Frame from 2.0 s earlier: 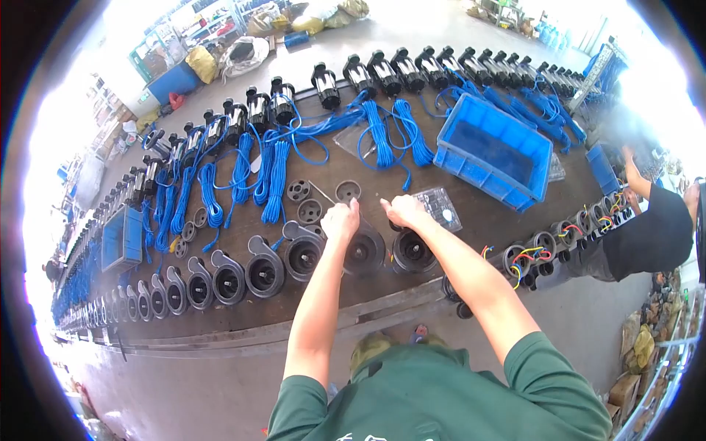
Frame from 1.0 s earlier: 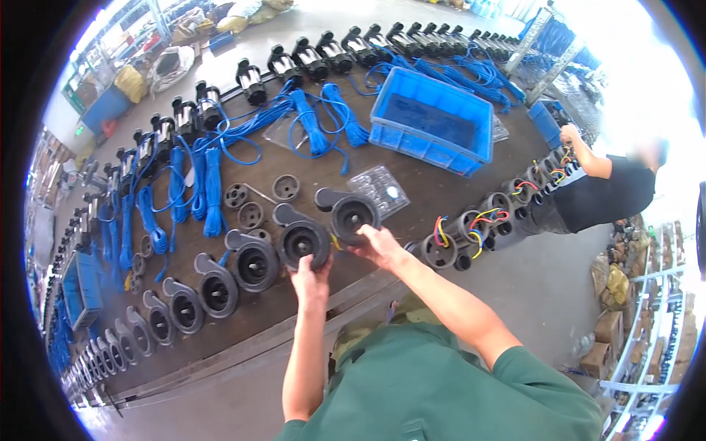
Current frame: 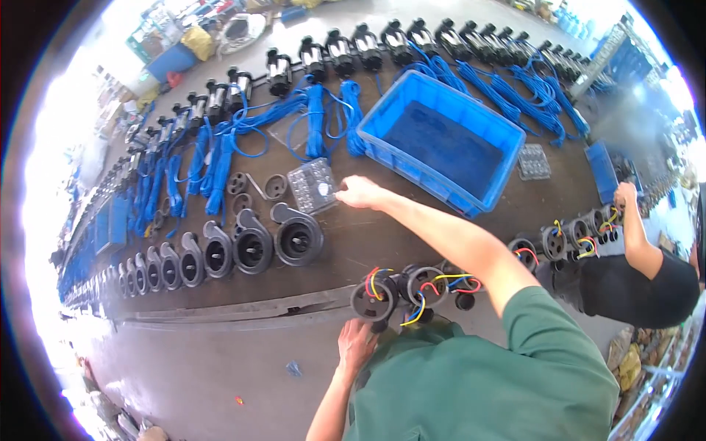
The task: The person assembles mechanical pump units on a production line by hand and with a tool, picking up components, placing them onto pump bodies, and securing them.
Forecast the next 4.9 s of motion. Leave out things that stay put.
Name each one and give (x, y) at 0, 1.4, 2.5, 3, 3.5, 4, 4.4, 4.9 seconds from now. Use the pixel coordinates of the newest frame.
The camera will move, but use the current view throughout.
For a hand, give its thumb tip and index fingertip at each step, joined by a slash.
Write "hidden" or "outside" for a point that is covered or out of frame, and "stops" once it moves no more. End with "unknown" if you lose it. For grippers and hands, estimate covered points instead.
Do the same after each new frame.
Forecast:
steel pump body with black volute: (374, 299) (369, 232) (386, 229) (357, 225) stops
steel pump body with black volute: (424, 287) (430, 285) (436, 229) (432, 233) (420, 209) stops
steel pump body with black volute: (459, 276) (459, 276) (459, 276) (459, 276) (459, 276) (459, 276) (459, 276) (470, 262)
steel pump body with black volute: (525, 261) (525, 261) (525, 261) (525, 261) (525, 261) (525, 261) (525, 261) (505, 257)
left hand: (377, 336)/(371, 325) (379, 269)/(368, 256) (383, 174)/(370, 182) (366, 234)/(363, 234) (365, 229)/(366, 221) (366, 233)/(370, 226) (389, 285)/(386, 284) (469, 314)/(466, 311)
right hand: (341, 195)/(347, 198) (423, 324)/(422, 317) (408, 177)/(420, 185) (430, 242)/(422, 250) (421, 217)/(414, 221) (417, 222)/(412, 227) (440, 315)/(442, 312) (497, 310)/(500, 301)

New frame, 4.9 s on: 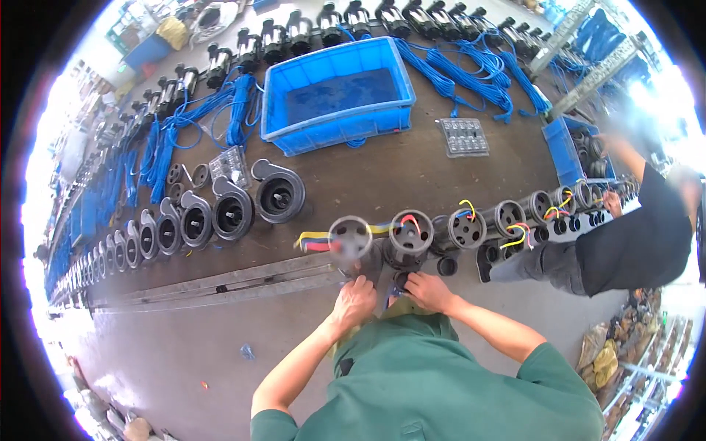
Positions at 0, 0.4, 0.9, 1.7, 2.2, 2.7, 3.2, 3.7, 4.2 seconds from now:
steel pump body with black volute: (352, 245) (347, 206) (349, 179) (335, 178) stops
steel pump body with black volute: (408, 238) (400, 208) (406, 179) (390, 162) stops
left hand: (372, 301)/(368, 298) (375, 226)/(360, 232) (351, 127)/(341, 134) (337, 191)/(339, 185) (330, 194)/(338, 193) (441, 287)/(443, 275) (438, 278)/(437, 276) (437, 283)/(437, 278) (451, 277)/(448, 277)
right hand: (408, 297)/(410, 288) (388, 240)/(402, 230) (373, 130)/(387, 135) (386, 173)/(381, 174) (372, 224)/(368, 231) (486, 272)/(489, 258) (479, 270)/(481, 260) (479, 279)/(484, 265) (471, 249)/(471, 241)

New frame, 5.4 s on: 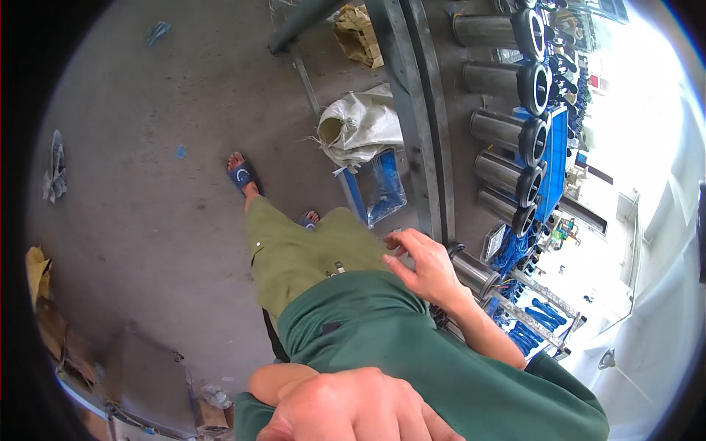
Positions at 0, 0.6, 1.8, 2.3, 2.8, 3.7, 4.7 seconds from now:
right hand: (388, 259)/(391, 242) (531, 64)/(531, 56) unknown

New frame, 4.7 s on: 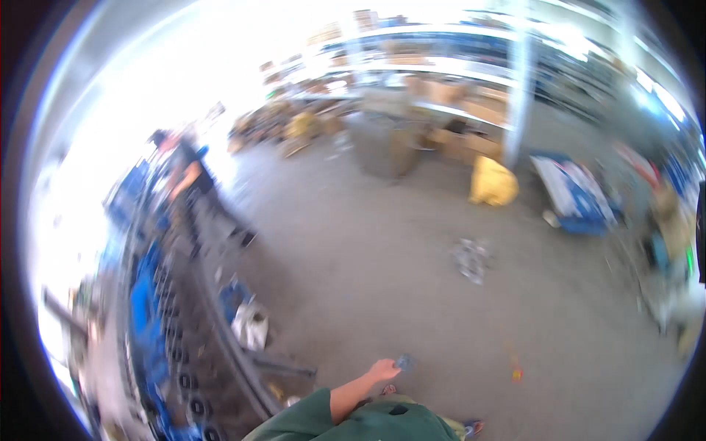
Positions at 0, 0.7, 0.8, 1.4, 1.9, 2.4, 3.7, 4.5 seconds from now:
hammer with dark handle: hidden (359, 241) (312, 218) (233, 222) (206, 213) (180, 218) (165, 237) (164, 233)
left hand: (400, 370)/(395, 370) (308, 378)/(313, 384) (301, 383)/(308, 388) (220, 283)/(224, 285) (174, 253)/(171, 258) stops
right hand: (516, 427)/(510, 427) (379, 257)/(385, 262) (330, 234)/(338, 235) (247, 229)/(249, 226) (217, 219)/(222, 215) (191, 223)/(193, 222) (177, 236)/(180, 234) (178, 235)/(181, 232)

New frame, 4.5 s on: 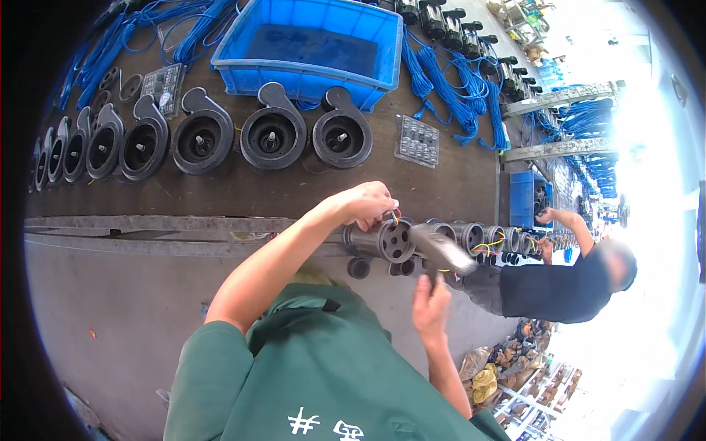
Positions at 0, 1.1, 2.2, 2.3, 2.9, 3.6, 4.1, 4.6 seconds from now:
hammer with dark handle: (437, 262) (418, 250) (459, 252) (459, 257) (450, 254) (444, 256) (460, 248) (524, 258)
left hand: (394, 205)/(389, 217) (388, 204)/(376, 208) (424, 273)/(426, 264) (425, 274)/(426, 263) (426, 278)/(423, 268) (419, 275)/(420, 268) (437, 279)/(439, 268) (474, 238)/(486, 250)
right hand: (418, 275)/(417, 284) (418, 274)/(416, 282) (454, 271)/(452, 280) (449, 271)/(449, 275) (448, 268)/(446, 279) (444, 269)/(446, 274) (465, 270)/(458, 270) (518, 273)/(512, 282)

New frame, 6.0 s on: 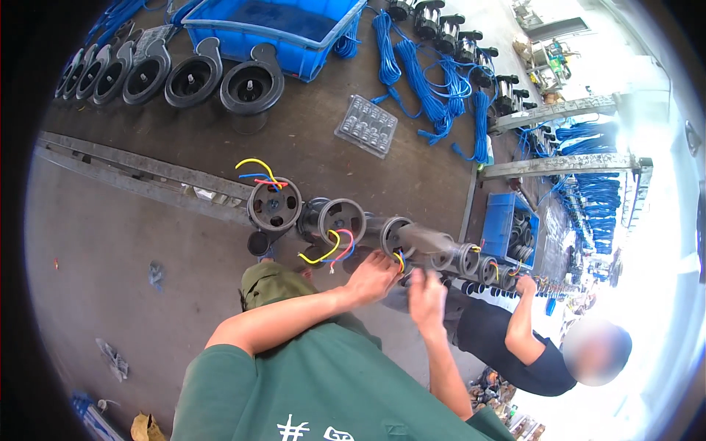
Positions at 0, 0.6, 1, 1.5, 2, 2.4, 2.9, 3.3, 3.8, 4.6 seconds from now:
hammer with dark handle: (424, 254) (414, 254) (419, 250) (490, 273) (443, 262) (444, 268) (447, 264) (446, 261) (444, 262) (436, 269)
left hand: (400, 276)/(395, 268) (393, 279)/(390, 272) (389, 282)/(372, 275) (438, 237)/(424, 229) (441, 221)/(428, 228) stops
right hand: (419, 270)/(418, 276) (411, 274)/(411, 281) (423, 275)/(419, 276) (483, 288)/(474, 293) (442, 278)/(442, 283) (441, 280)/(442, 282) (442, 277)/(441, 285) (442, 276)/(440, 282) (442, 275)/(441, 283) (433, 279)/(435, 285)

